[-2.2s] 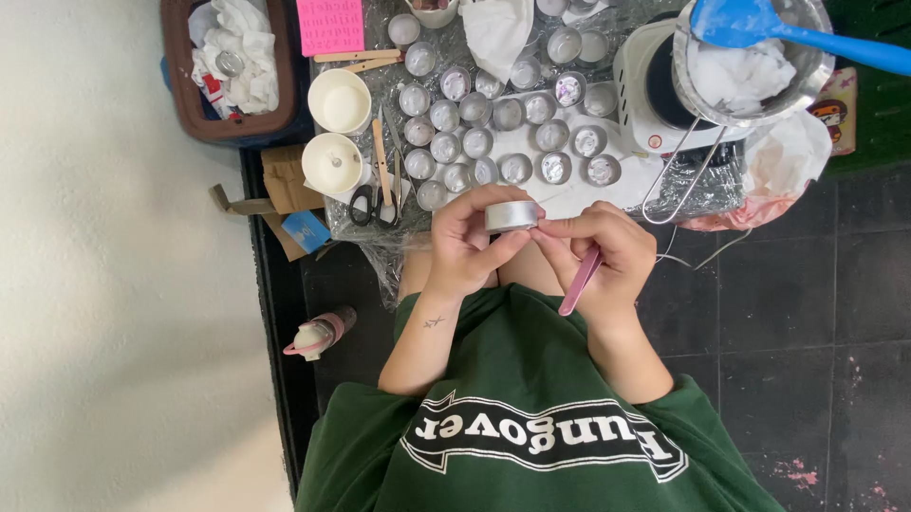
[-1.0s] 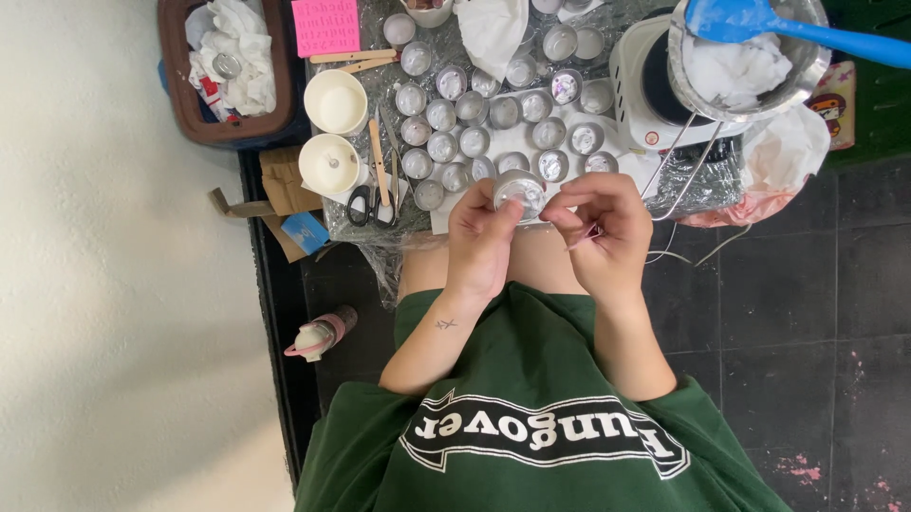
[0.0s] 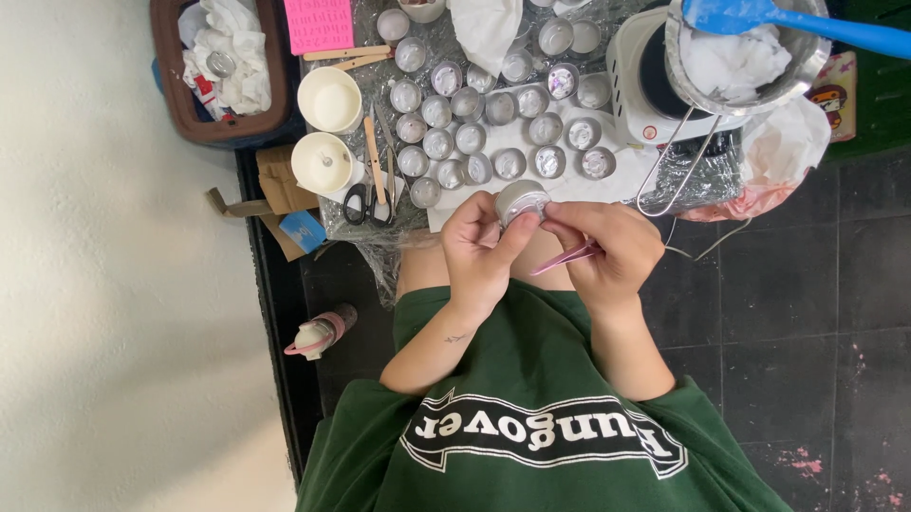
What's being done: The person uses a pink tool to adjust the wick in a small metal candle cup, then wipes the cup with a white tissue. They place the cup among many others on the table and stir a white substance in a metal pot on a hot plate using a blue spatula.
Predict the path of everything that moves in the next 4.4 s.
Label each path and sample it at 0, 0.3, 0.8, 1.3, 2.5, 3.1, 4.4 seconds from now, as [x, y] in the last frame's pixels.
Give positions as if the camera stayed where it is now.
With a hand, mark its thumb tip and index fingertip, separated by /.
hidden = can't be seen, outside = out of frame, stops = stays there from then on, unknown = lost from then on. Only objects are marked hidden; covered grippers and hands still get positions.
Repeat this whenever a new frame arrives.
small metal candle cup: [522, 203] [526, 202] [525, 198] [513, 179] [521, 186] [527, 203] [520, 193]
pink tweezers: [567, 257] [569, 259] [562, 269] [790, 190] [767, 91] [593, 287] [828, 79]
left hand: [527, 221]/[508, 225] [532, 220]/[515, 224] [527, 213]/[515, 222] [514, 194]/[504, 201] [517, 198]/[518, 186] [522, 212]/[522, 187] [517, 205]/[515, 185]
right hand: [540, 216]/[556, 206] [542, 218]/[560, 211] [545, 208]/[558, 209] [750, 124]/[783, 133] [760, 70]/[740, 68] [548, 222]/[560, 202] [821, 92]/[821, 60]

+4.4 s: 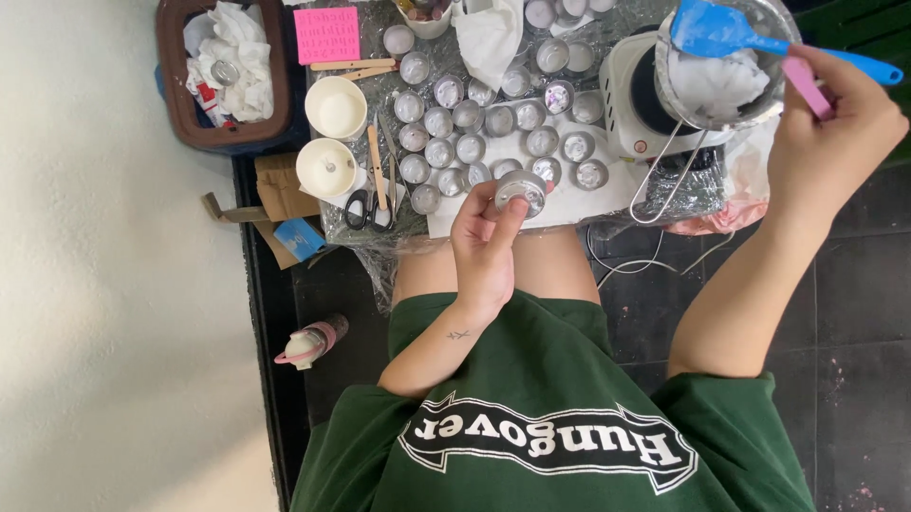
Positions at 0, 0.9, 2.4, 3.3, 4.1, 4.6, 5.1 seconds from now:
small metal candle cup: [520, 193] [531, 208] [538, 213] [528, 200] [545, 215] [566, 235] [559, 235]
pink tweezers: [807, 88] [591, 258] [615, 255] [759, 96] [612, 248] [613, 277] [611, 279]
left hand: [517, 205]/[515, 186] [536, 225]/[527, 210] [540, 233]/[526, 219] [519, 211]/[522, 197] [549, 235]/[538, 215] [572, 250]/[562, 231] [566, 252]/[554, 231]
right hand: [801, 100]/[801, 70] [551, 225]/[560, 194] [569, 218]/[568, 193] [750, 100]/[765, 84] [563, 224]/[579, 192] [582, 238]/[607, 240] [588, 235]/[595, 227]

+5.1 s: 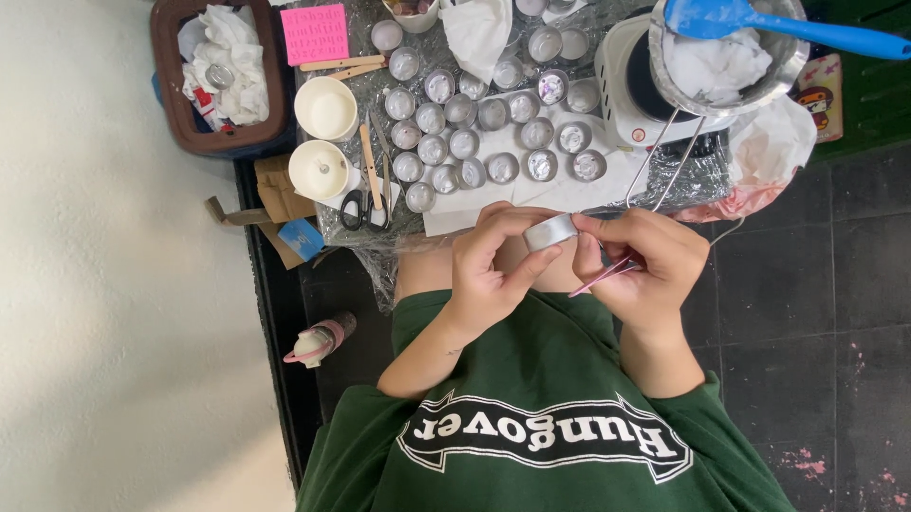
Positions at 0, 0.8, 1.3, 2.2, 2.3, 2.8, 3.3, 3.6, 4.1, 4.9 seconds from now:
small metal candle cup: [549, 232] [521, 214] [509, 224] [526, 230] [527, 230] [530, 228] [531, 228] [532, 226] [526, 219] [520, 212]
pink tweezers: [604, 276] [784, 64] [785, 81] [576, 278] [575, 282] [602, 267] [582, 260] [581, 266] [691, 211] [708, 143]
left hand: [557, 249]/[544, 228] [518, 230]/[516, 200] [500, 222]/[514, 206] [535, 237]/[528, 223] [536, 237]/[528, 223] [537, 236]/[529, 222] [543, 239]/[527, 224] [542, 233]/[528, 219] [530, 225]/[522, 212] [520, 217]/[516, 214]
right hand: [579, 232]/[586, 223] [791, 72]/[794, 51] [789, 103]/[794, 48] [561, 237]/[576, 201] [561, 241]/[578, 204] [564, 238]/[583, 215] [562, 234]/[566, 219] [560, 239]/[569, 224] [658, 174]/[678, 182] [696, 136]/[685, 128]

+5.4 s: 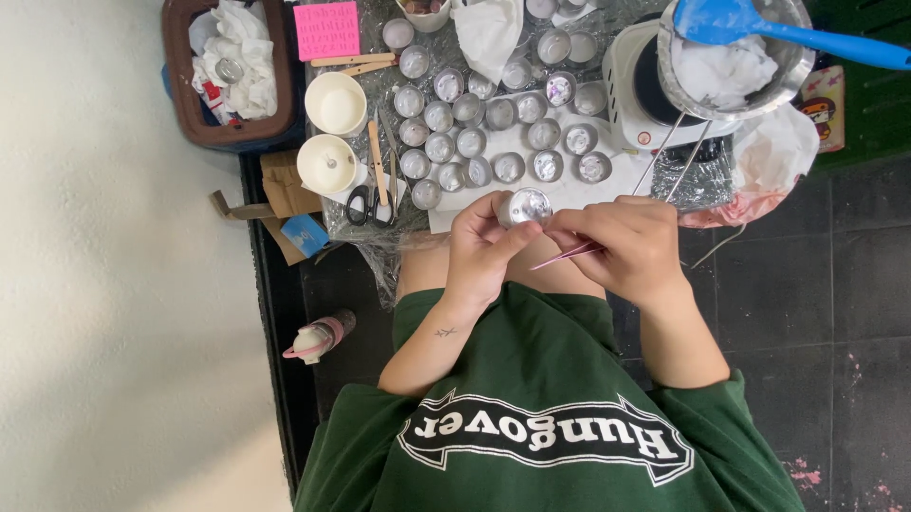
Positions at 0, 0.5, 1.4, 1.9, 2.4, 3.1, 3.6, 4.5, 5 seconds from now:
small metal candle cup: [525, 210] [517, 199] [488, 201] [445, 180] [425, 187] [330, 202] [365, 190] [483, 194] [494, 226]
pink tweezers: [567, 255] [793, 69] [582, 232] [516, 253] [532, 140] [376, 141] [349, 171] stops
white tissue: [490, 34] [490, 34] [490, 34] [490, 34] [490, 34] [490, 34] [490, 34] [491, 114] [495, 189]
left hand: [534, 227]/[526, 217] [514, 212]/[517, 201] [487, 198]/[497, 195] [441, 178]/[450, 172] [424, 186]/[430, 178] [325, 206]/[328, 193] [364, 194]/[362, 173] [492, 216]/[489, 206] [503, 229]/[505, 238]
right hand: [553, 234]/[558, 220] [792, 79]/[809, 81] [593, 248]/[585, 239] [527, 271]/[526, 254] [540, 158]/[545, 153] [412, 177]/[402, 164] [498, 50]/outside [516, 204]/[517, 172] [496, 229]/[507, 215]

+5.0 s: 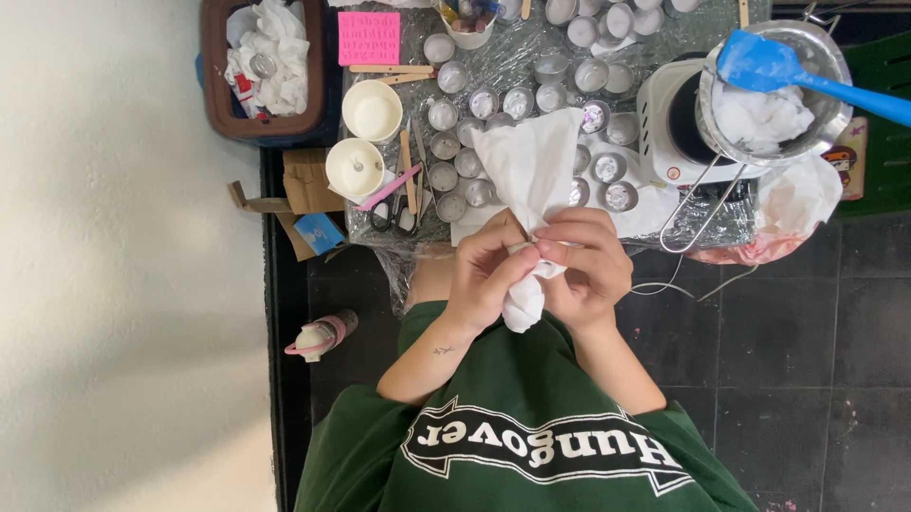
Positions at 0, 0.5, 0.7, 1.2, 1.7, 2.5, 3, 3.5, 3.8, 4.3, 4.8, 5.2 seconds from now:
small metal candle cup: [524, 249] hidden hidden hidden hidden [516, 213] [537, 239] [542, 252] [535, 230] [532, 236] [510, 128] [494, 48]
white tissue: [530, 213] [531, 236] [525, 248] [528, 259] [533, 269] [597, 193] [547, 281] [558, 291] [587, 212] [541, 286] [538, 291] [569, 303]
left hand: [532, 253]/[532, 262] [530, 259]/[528, 255] [533, 259]/[538, 250] [533, 262]/[541, 251] [533, 264]/[554, 256] [486, 211]/[505, 197] [516, 232]/[526, 230] [531, 244]/[529, 254] [530, 255]/[537, 205] [535, 257]/[541, 214] [496, 91]/[480, 51] [530, 155]/[525, 130]
right hand: [527, 252]/[542, 241] [560, 248]/[545, 241] [545, 260]/[555, 237] [560, 250]/[566, 248] [562, 249]/[580, 231] [613, 212]/[599, 214] [550, 240]/[553, 220] [561, 256]/[561, 259] [540, 259]/[551, 239] [537, 251]/[544, 239] [537, 252]/[534, 236] [537, 286]/[536, 284]

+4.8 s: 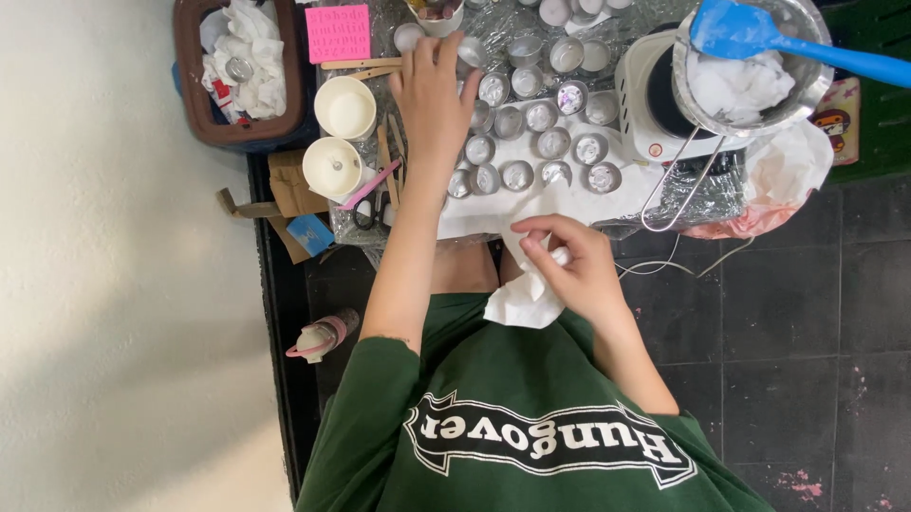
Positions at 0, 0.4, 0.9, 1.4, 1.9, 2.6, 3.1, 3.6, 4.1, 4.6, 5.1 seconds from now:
small metal candle cup: [493, 113] [472, 29] stops
white tissue: [530, 282] [561, 293] [575, 296] [574, 299] [576, 301] [576, 302] [576, 302] [576, 304] [575, 301] [575, 300] [563, 242]
small metal candle cup: [417, 102] [417, 102] [417, 102] [417, 102] [417, 102] [417, 102] [417, 102] [417, 102] [417, 102] [413, 98] [493, 202]
small metal candle cup: hidden hidden hidden hidden [481, 92] [472, 109] [501, 102] [505, 107] [505, 118] [513, 119] [513, 119]
left hand: [477, 75]/[456, 34] [517, 140]/[509, 115] [494, 146]/[496, 132] [489, 144]/[497, 119] [483, 118]/[483, 112] [478, 123]/[478, 114] [498, 128]/[497, 118] [505, 132]/[506, 121] [499, 117]/[513, 109] [408, 99]/[405, 87] [486, 189]/[479, 178]
right hand: [526, 242]/[522, 226] [528, 277]/[528, 274] [550, 271]/[552, 265] [548, 274]/[550, 266] [549, 273]/[551, 265] [547, 274]/[549, 266] [547, 274]/[548, 266] [545, 275]/[547, 268] [548, 273]/[549, 266] [547, 272]/[548, 264] [588, 236]/[594, 213]

